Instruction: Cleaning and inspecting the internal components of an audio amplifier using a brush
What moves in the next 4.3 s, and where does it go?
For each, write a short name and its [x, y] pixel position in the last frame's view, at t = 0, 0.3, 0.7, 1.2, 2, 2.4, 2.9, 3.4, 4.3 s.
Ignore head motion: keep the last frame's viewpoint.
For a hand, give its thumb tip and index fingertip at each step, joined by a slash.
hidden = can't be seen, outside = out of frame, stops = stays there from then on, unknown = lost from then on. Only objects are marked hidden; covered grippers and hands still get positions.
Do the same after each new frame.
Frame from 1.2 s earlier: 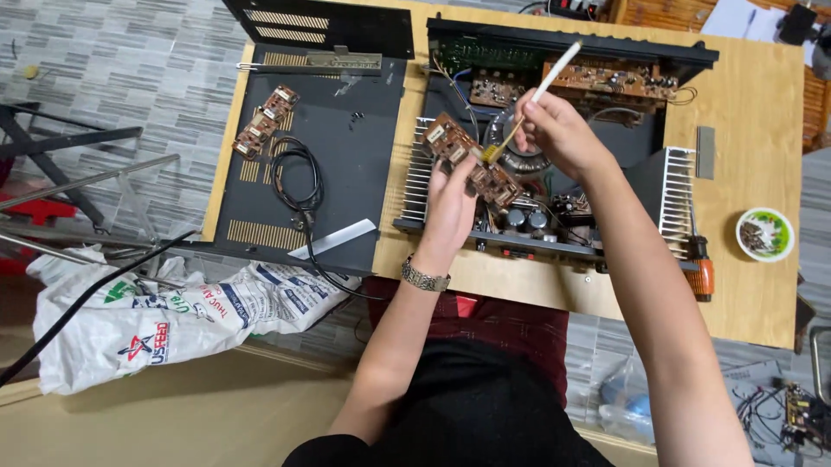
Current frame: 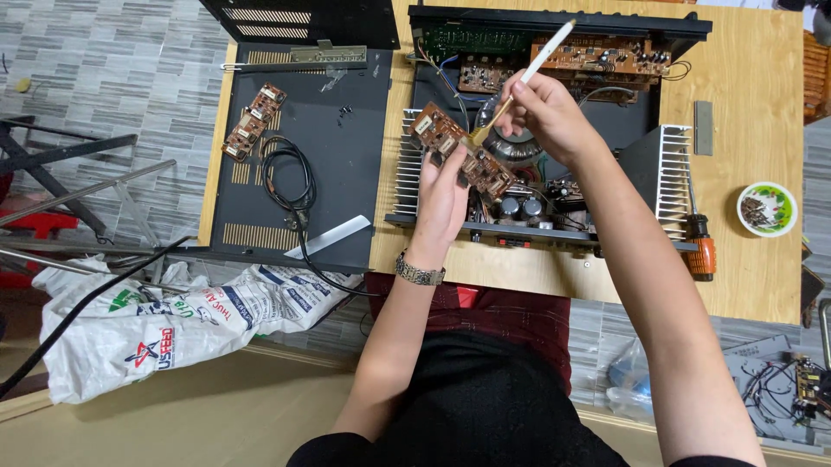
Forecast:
left hand: [464, 149]/[459, 132] [463, 148]/[458, 132] [462, 149]/[460, 135] [463, 147]/[455, 138] [459, 142]/[449, 135] [455, 142]/[446, 135] [457, 143]/[452, 130] [460, 144]/[434, 118] [465, 143]/[450, 119]
right hand: [509, 86]/[503, 100] [503, 91]/[507, 112] [508, 83]/[499, 99] [520, 76]/[506, 89] [511, 68]/[494, 78] [507, 76]/[496, 80] [511, 82]/[506, 90] [504, 95]/[496, 98] [502, 92]/[489, 101]

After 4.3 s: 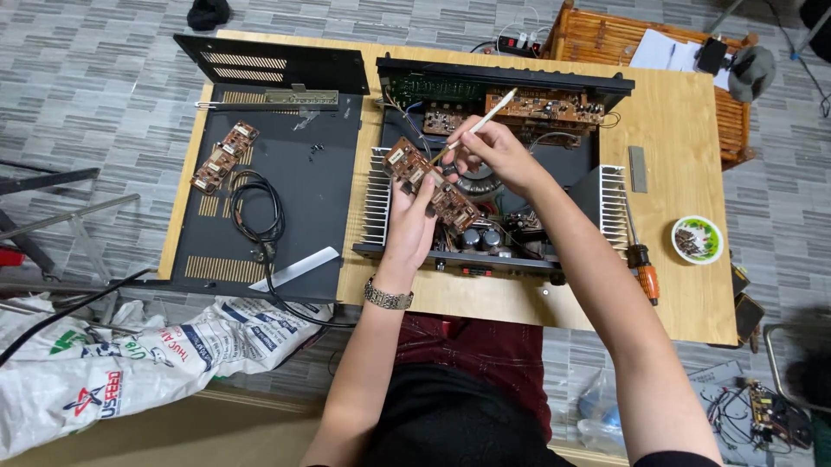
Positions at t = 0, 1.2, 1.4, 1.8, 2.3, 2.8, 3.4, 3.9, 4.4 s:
white-handled brush: [470, 130] [476, 127] [494, 114] [494, 110] [486, 117] stops
left hand: [429, 178]/[415, 156] [440, 182]/[426, 160] [439, 181]/[430, 161] [445, 181]/[431, 157] [447, 183]/[429, 161] [434, 179]/[430, 166] stops
right hand: [461, 134]/[449, 141] [465, 125]/[457, 139] [489, 104]/[482, 119] [488, 103]/[479, 117] [473, 113]/[464, 125] [477, 117]/[473, 128] stops

